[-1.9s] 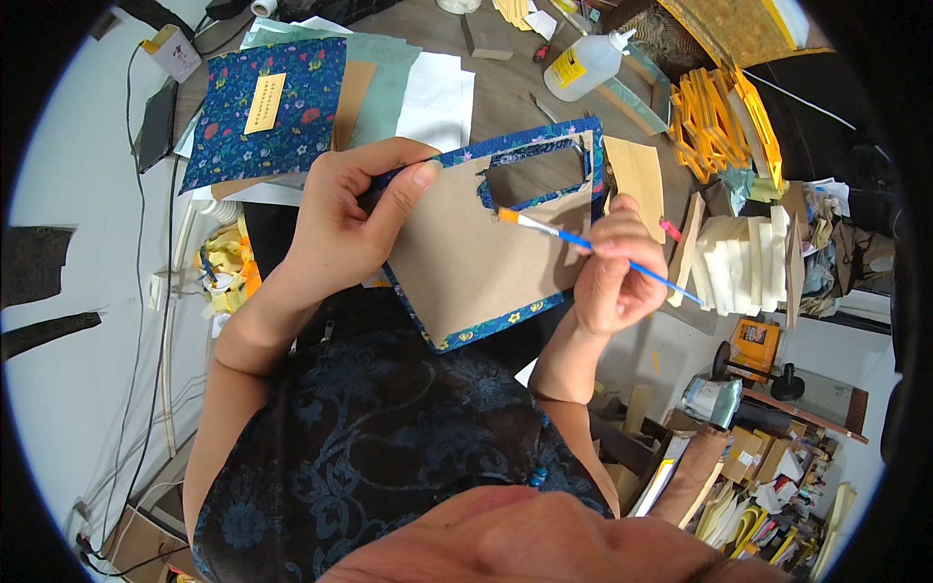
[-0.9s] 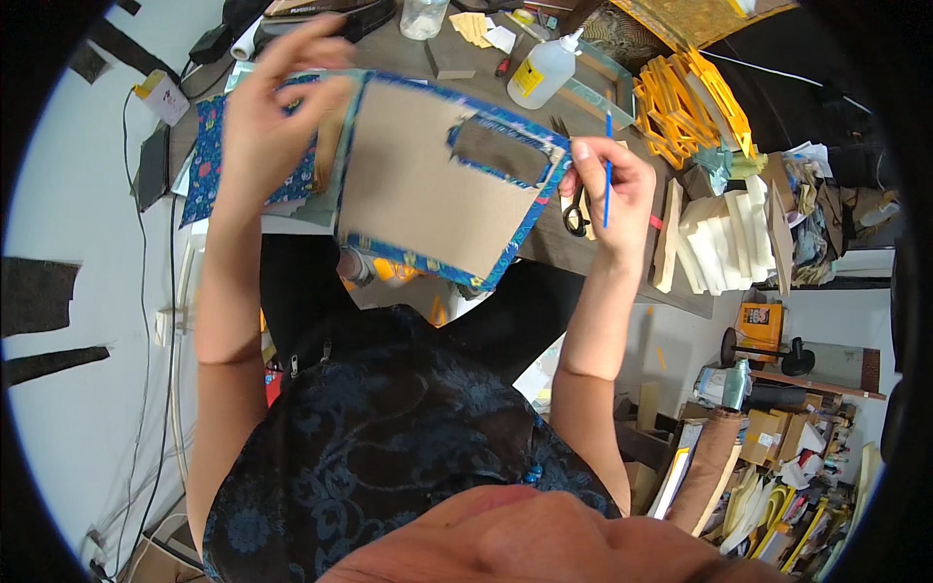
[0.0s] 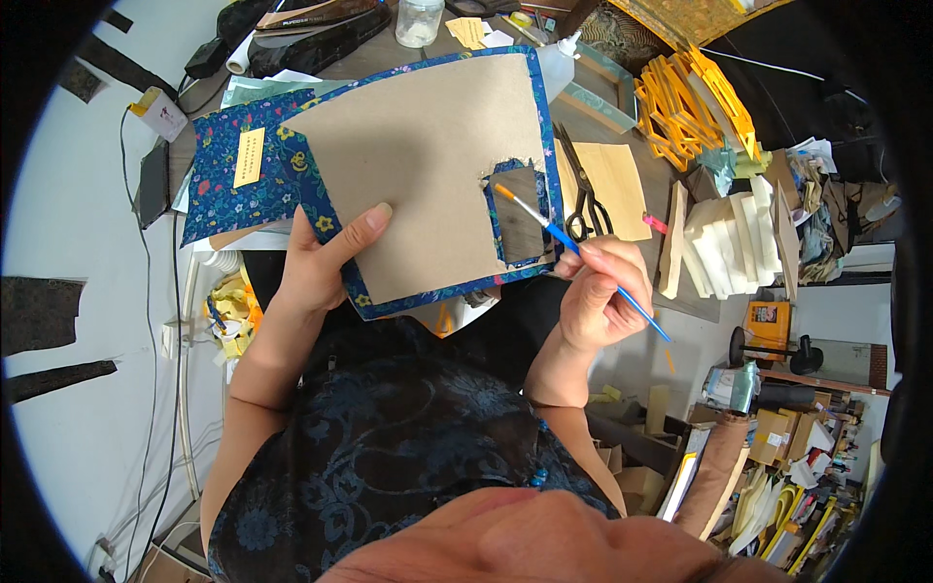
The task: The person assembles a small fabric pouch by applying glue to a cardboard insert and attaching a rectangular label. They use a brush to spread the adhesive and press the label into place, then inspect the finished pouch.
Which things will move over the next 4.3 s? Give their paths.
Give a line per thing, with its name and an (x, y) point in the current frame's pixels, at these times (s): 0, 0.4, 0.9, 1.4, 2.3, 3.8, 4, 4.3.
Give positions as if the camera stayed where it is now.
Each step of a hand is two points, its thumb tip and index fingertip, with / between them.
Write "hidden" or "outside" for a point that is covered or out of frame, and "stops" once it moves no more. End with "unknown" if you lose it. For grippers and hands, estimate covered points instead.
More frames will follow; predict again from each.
blue floral fabric-covered board with window cutout: (430, 182) (436, 188) (439, 194) (436, 196) (429, 192) (440, 114) (435, 116) (452, 137)
blue-handled glue brush: (580, 254) (583, 255) (573, 252) (581, 257) (576, 275) (627, 204) (656, 259) (514, 255)
left hand: (384, 213)/(369, 172) (380, 223)/(366, 177) (380, 222)/(363, 177) (375, 223)/(361, 177) (374, 220)/(361, 170) (375, 145)/(384, 139) (374, 142)/(379, 142) (391, 153)/(393, 146)
right hand: (596, 274)/(590, 248) (601, 277)/(586, 250) (591, 267)/(577, 251) (598, 267)/(584, 254) (592, 282)/(579, 275) (619, 171)/(621, 148) (671, 272)/(661, 205) (526, 269)/(524, 247)

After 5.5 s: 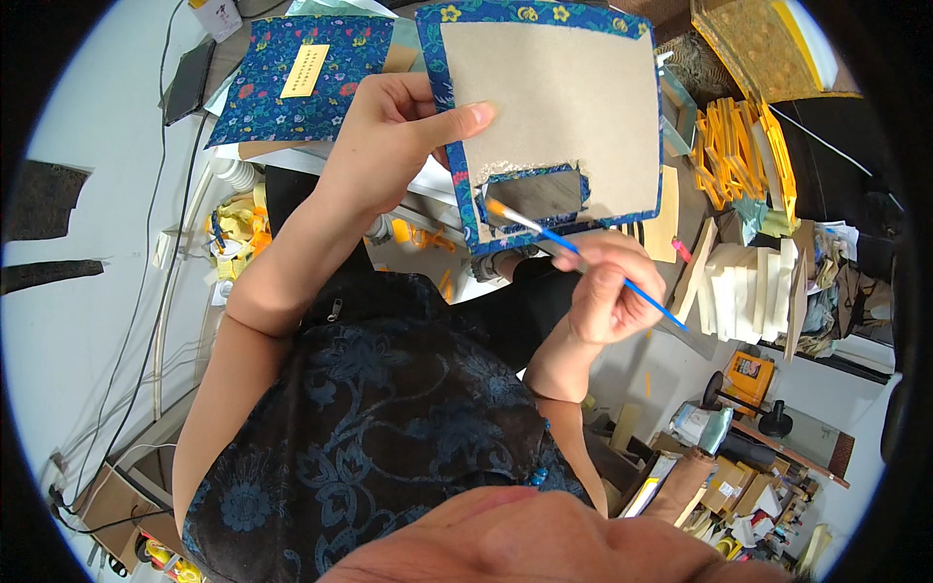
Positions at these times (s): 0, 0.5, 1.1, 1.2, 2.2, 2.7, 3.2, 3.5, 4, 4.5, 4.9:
blue floral fabric-covered board with window cutout: (551, 120) (548, 119) (560, 116) (590, 101) (579, 201) (584, 197) (579, 198) (578, 195) (576, 191) (571, 185) (585, 97)
blue-handled glue brush: (586, 257) (576, 268) (664, 219) (661, 227) (595, 233) (591, 228) (594, 261) (601, 246) (593, 263) (588, 257) (701, 253)
left hand: (493, 115)/(487, 114) (494, 111)/(489, 109) (509, 85)/(502, 91) (494, 60)/(499, 77) (496, 114)/(501, 134) (499, 111)/(505, 128) (494, 104)/(501, 121) (493, 99)/(502, 114) (487, 96)/(493, 118) (478, 89)/(483, 107) (473, 130)/(475, 120)
right hand: (607, 258)/(588, 252) (595, 268)/(581, 264) (640, 179)/(638, 171) (652, 185)/(648, 179) (619, 253)/(606, 231) (610, 243)/(597, 222) (634, 278)/(607, 254) (639, 273)/(614, 252) (629, 284)/(602, 262) (625, 270)/(597, 255) (709, 272)/(706, 225)

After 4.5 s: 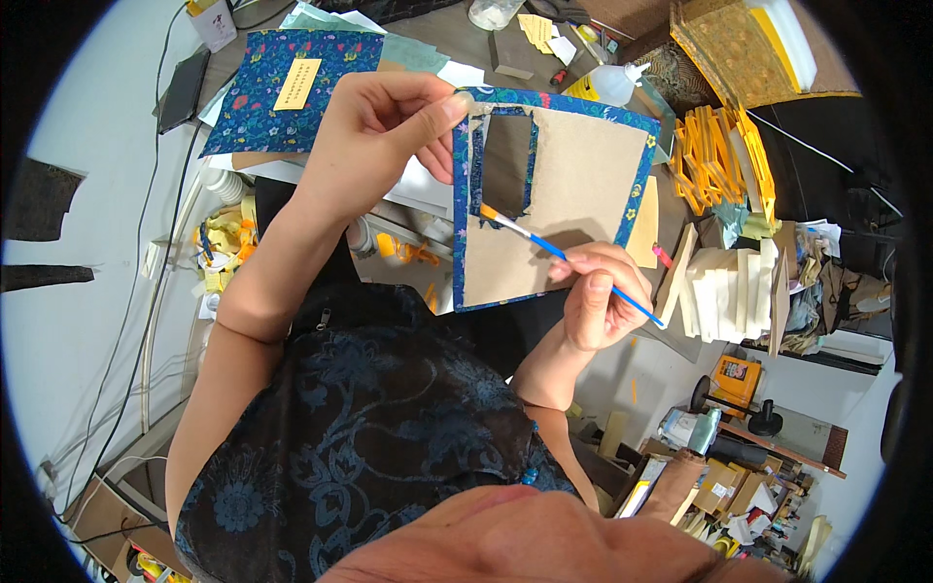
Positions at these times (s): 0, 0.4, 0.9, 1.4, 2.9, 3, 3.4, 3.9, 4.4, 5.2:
blue floral fabric-covered board with window cutout: (551, 192) (563, 111) (566, 121) (561, 107) (596, 140) (591, 138) (576, 134) (558, 127) (545, 152) (512, 151)
blue-handled glue brush: (569, 261) (677, 254) (634, 240) (643, 238) (644, 255) (643, 252) (634, 241) (634, 232) hidden hidden
yellow rectangular label with Chinese text: (297, 83) (297, 83) (297, 83) (297, 83) (296, 86) (297, 85) (301, 65) (450, 41) (512, 68) (600, 123)
left hand: (465, 104)/(468, 122) (459, 143)/(461, 134) (477, 233)/(497, 234) (536, 257)/(558, 216) (299, 94)/(276, 87) (302, 94)/(274, 83) (279, 81)/(278, 80) (414, 55)/(433, 60) (479, 102)/(494, 122) (463, 115)/(495, 128)
right hand: (604, 271)/(577, 259) (686, 271)/(682, 227) (624, 194)/(624, 194) (635, 200)/(638, 186) (646, 225)/(643, 221) (642, 223)/(642, 218) (629, 211)/(630, 204) (624, 199)/(620, 192) (601, 169)/(604, 155) (580, 138)/(582, 126)

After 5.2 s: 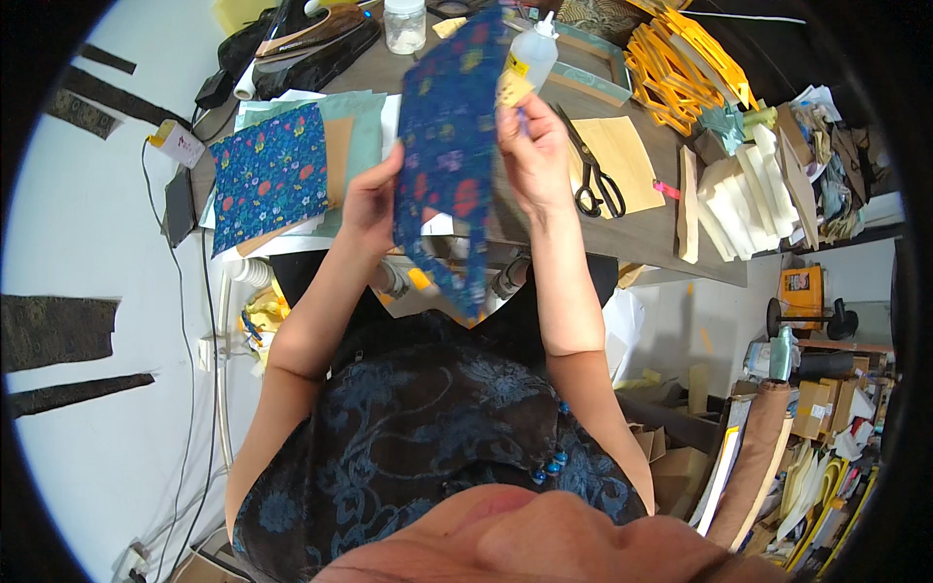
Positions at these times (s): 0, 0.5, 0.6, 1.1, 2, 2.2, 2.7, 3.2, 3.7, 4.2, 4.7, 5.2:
blue floral fabric-covered board with window cutout: (449, 153) (398, 137) (404, 141) (501, 163) (362, 130) (369, 133) (423, 128) (411, 121) (412, 133) (408, 185) (402, 168) (429, 122)
blue-handled glue brush: hidden (571, 135) (569, 138) (530, 120) (479, 101) (475, 88) hidden hidden hidden (482, 103) stops
yellow rectangular label with Chinese text: (513, 90) (508, 151) (512, 159) (458, 158) (363, 165) (368, 159) (411, 158) (428, 163) (459, 170) (469, 174) (487, 183) (475, 175)
left hand: (394, 142)/(425, 140) (322, 143)/(355, 133) (329, 141)/(360, 127) (408, 161)/(438, 153) (301, 174)/(325, 151) (304, 172)/(327, 149) (342, 158)/(357, 139) (337, 153)/(355, 139) (317, 157)/(341, 140) (365, 184)/(415, 154) (357, 177)/(385, 158) (351, 145)/(364, 133)
right hand: (499, 113)/(498, 102) (523, 139)/(528, 128) (534, 142)/(527, 132) (540, 150)/(549, 135) (479, 117)/(482, 112) (475, 115)/(478, 96) (451, 164)/(442, 158) (480, 174)/(480, 164) (520, 182)/(521, 168) (502, 184)/(520, 146) (532, 161)/(529, 157) (532, 193)/(526, 185)

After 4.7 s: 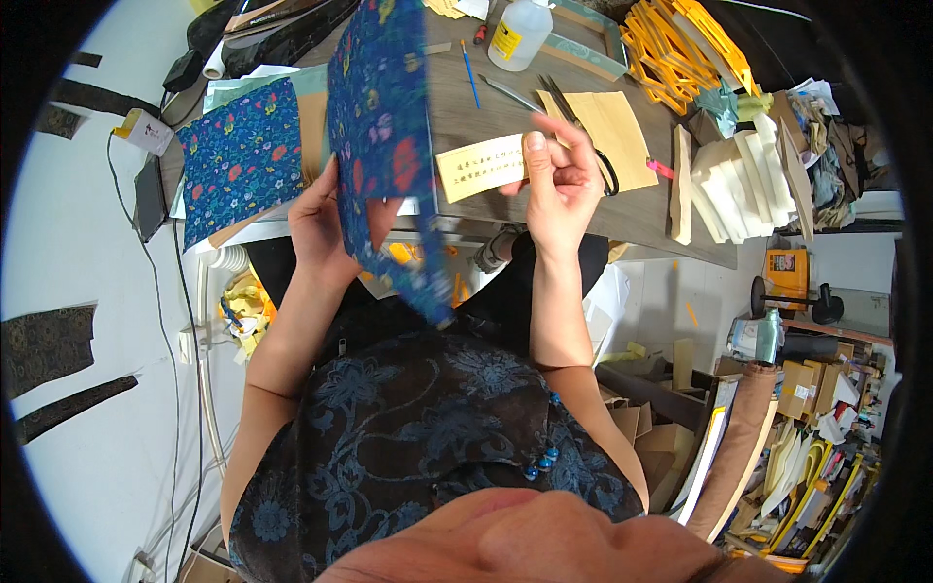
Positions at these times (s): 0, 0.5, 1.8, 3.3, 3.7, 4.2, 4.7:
blue floral fabric-covered board with window cutout: (382, 146) (414, 94) (430, 130) stops
yellow rectangular label with Chinese text: (483, 166) (476, 156) (536, 145) (496, 174) (488, 174) (487, 180) (488, 182)
left hand: (333, 157)/(364, 136) (325, 122)/(340, 108) (388, 136)/(358, 108) (450, 175)/(451, 173) (444, 175)/(445, 175) (442, 181)/(443, 178) (444, 184)/(445, 184)
right hand: (527, 138)/(523, 134) (526, 173)/(520, 164) (563, 150)/(569, 134) (541, 152)/(582, 118) (525, 161)/(564, 124) (513, 157)/(560, 114) (520, 163)/(567, 119)

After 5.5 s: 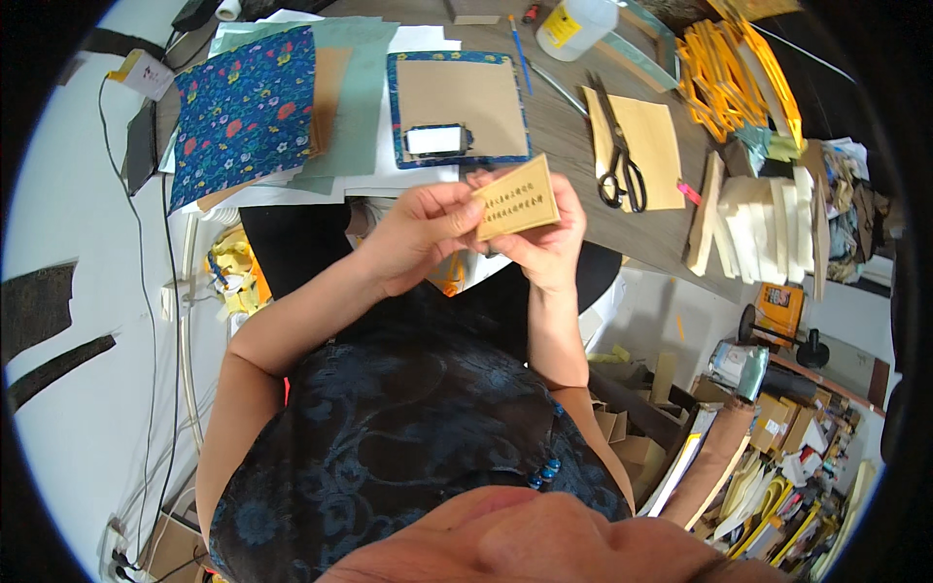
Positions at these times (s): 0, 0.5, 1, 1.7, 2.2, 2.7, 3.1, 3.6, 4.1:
blue floral fabric-covered board with window cutout: (459, 106) (459, 106) (459, 106) (456, 98) (465, 93) (526, 136) (516, 147) (502, 147) (499, 158)
yellow rectangular label with Chinese text: (516, 198) (450, 137) (470, 111) (447, 134) (501, 94) (614, 96) (566, 117) stops
left hand: (474, 203)/(493, 212) (399, 153)/(399, 111) (394, 118)/(379, 98) (404, 118)/(408, 103) (418, 114)/(432, 95) (491, 63)/(499, 44) (505, 57)/(513, 43) (529, 52)/(512, 41) (525, 54)/(504, 42)
right hand: (497, 242)/(518, 179) (473, 158)/(471, 127) (486, 137)/(486, 113) (469, 154)/(462, 132) (516, 127)/(513, 102) (636, 138)/(587, 88) (606, 138)/(556, 102) (582, 153)/(543, 113) (580, 159)/(537, 119)

